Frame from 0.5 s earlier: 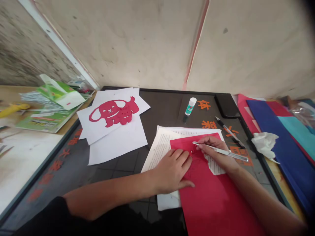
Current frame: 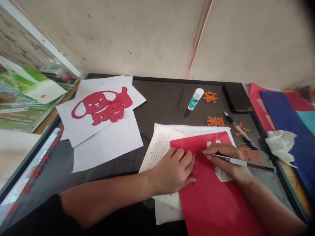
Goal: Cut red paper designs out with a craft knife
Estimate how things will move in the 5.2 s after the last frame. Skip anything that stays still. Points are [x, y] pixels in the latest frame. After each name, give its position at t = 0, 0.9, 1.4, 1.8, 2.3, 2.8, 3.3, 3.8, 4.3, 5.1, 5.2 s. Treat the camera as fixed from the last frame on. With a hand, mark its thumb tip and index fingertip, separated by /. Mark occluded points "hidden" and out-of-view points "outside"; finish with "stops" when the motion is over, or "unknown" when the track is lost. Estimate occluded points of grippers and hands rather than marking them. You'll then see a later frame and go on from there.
silver craft knife: [239, 162] [235, 163] [235, 164] [235, 163] [239, 155] stops
left hand: [197, 181]/[193, 158] [197, 180]/[194, 158] [197, 178]/[192, 158] [196, 177]/[192, 158] [195, 157]/[194, 157] [195, 152]/[195, 151] [195, 153]/[192, 155] [193, 152]/[191, 153] [192, 154]/[196, 155] stops
right hand: [206, 155]/[204, 154] [205, 156]/[202, 155] [205, 156]/[201, 156] [205, 157]/[201, 157] [207, 150]/[206, 150] [210, 151]/[208, 150] [210, 150]/[209, 151] [209, 153]/[212, 154] stops

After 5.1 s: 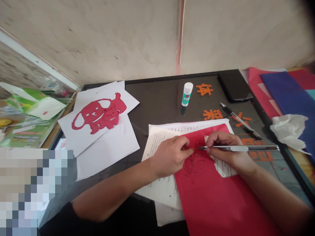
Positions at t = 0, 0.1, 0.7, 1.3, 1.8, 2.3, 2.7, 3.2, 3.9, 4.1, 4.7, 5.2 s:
red paper sheet with cut-out hole: [215, 185] [214, 185] [214, 186] [215, 189] [231, 188] [234, 182] [231, 173] [229, 170] [229, 170] [229, 171] [229, 171] [237, 178]
silver craft knife: [240, 148] [239, 148] [237, 150] [234, 144] [291, 156] [230, 174] [229, 182] [223, 184] [223, 183] [220, 187] [229, 187] [237, 179]
left hand: [187, 151]/[191, 152] [186, 150]/[192, 151] [188, 151]/[185, 153] [190, 158]/[192, 155] [208, 197]/[199, 164] [189, 177]/[189, 156] [187, 173]/[189, 152] [186, 171]/[188, 152] [186, 170]/[188, 151] [186, 170]/[190, 151] [186, 170]/[188, 150] [187, 150]/[187, 151]
right hand: [206, 148]/[211, 149] [206, 149]/[211, 150] [206, 151]/[209, 153] [204, 141]/[204, 138] [227, 139]/[224, 133] [202, 154]/[201, 152] [202, 158]/[200, 155] [199, 160]/[196, 157] [200, 160]/[197, 157] [199, 160]/[195, 157] [203, 159]/[199, 157] [209, 152]/[207, 151]

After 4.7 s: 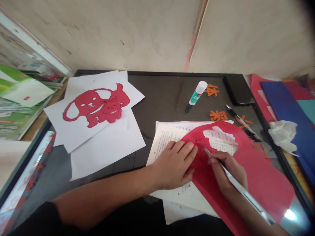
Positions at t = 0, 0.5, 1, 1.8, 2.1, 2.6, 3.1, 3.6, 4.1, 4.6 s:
red paper sheet with cut-out hole: [239, 170] [244, 177] [246, 177] [244, 174] [243, 174] stops
silver craft knife: [239, 186] [246, 178] [241, 180] [236, 178] [234, 179] [236, 179] [234, 179] [231, 183] [235, 182] [229, 186]
left hand: [194, 169]/[196, 149] [195, 149]/[194, 150] [192, 147]/[189, 150] [193, 154]/[192, 152] [193, 154]/[192, 152] [193, 154]/[195, 150] [191, 152]/[191, 151] stops
right hand: [212, 159]/[208, 157] [218, 152]/[215, 151] [214, 155]/[212, 152] [208, 156]/[210, 153] [208, 157]/[209, 153] [208, 157]/[210, 154] [207, 157]/[210, 154] [209, 160]/[208, 160] [208, 157]/[211, 156] [208, 161]/[207, 161]

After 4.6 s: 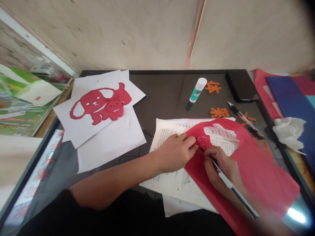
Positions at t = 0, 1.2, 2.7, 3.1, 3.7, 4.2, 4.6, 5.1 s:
red paper sheet with cut-out hole: [241, 169] [249, 180] [230, 184] [225, 183] [217, 176] [215, 170] [215, 170] [214, 167]
silver craft knife: [228, 182] [243, 173] hidden [253, 175] [263, 126] [230, 126] [230, 133] [227, 129]
left hand: [192, 150]/[192, 148] [195, 146]/[195, 144] [196, 169]/[200, 148] [205, 203]/[203, 175] [208, 181]/[200, 156] [205, 179]/[198, 154] [204, 177]/[195, 153] [202, 175]/[195, 150]
right hand: [208, 157]/[207, 157] [217, 148]/[220, 147] unknown

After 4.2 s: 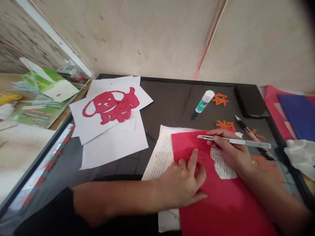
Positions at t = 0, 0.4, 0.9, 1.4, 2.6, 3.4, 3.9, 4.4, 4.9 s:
red paper sheet with cut-out hole: [217, 187] [216, 187] [216, 184] [215, 183] [215, 183] [215, 183] [223, 189] [222, 185] [221, 181]
silver craft knife: [235, 142] [235, 149] [232, 145] [231, 145] [231, 146] [230, 146] [261, 140] [233, 170] [229, 170]
left hand: [204, 195]/[199, 167] [203, 193]/[197, 165] [202, 191]/[196, 162] [202, 189]/[197, 161] [201, 190]/[196, 161] [201, 190]/[196, 161] [206, 196]/[196, 166] [207, 213]/[202, 181] [203, 212]/[198, 179]
right hand: [212, 136]/[207, 134] [209, 147]/[206, 147] [208, 147]/[206, 147] [206, 147]/[204, 147] [207, 147]/[205, 149] [206, 148]/[204, 148] [225, 135]/[222, 135] [206, 160]/[203, 158] [201, 164]/[199, 160]

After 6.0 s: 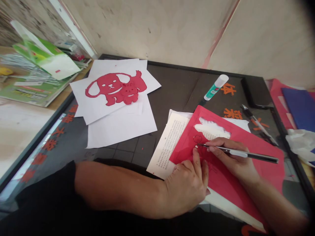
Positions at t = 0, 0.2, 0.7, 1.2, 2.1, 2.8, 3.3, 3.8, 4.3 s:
red paper sheet with cut-out hole: [229, 163] [229, 162] [230, 163] [230, 163] [229, 162] [229, 162] [237, 171] [228, 200] [222, 192]
silver craft knife: [239, 153] [239, 154] [240, 153] [238, 161] [241, 162] [239, 162] [313, 212] outside [268, 186]
cream printed booklet: [165, 147] [165, 147] [165, 147] [165, 147] [165, 147] [165, 147] [165, 147] [168, 130] [170, 123]
left hand: [209, 186]/[204, 160] [208, 185]/[203, 159] [199, 185]/[198, 155] [200, 186]/[198, 155] [200, 185]/[198, 156] [199, 185]/[198, 156] [189, 232]/[191, 198] [178, 224]/[178, 188] [178, 173]/[171, 147]
right hand: [210, 148]/[207, 146] [210, 148]/[207, 148] [210, 147]/[208, 146] [211, 151]/[208, 149] [213, 152]/[210, 151] [213, 152]/[210, 151] [262, 180]/[253, 163] outside/[226, 223] [252, 175]/[258, 175]

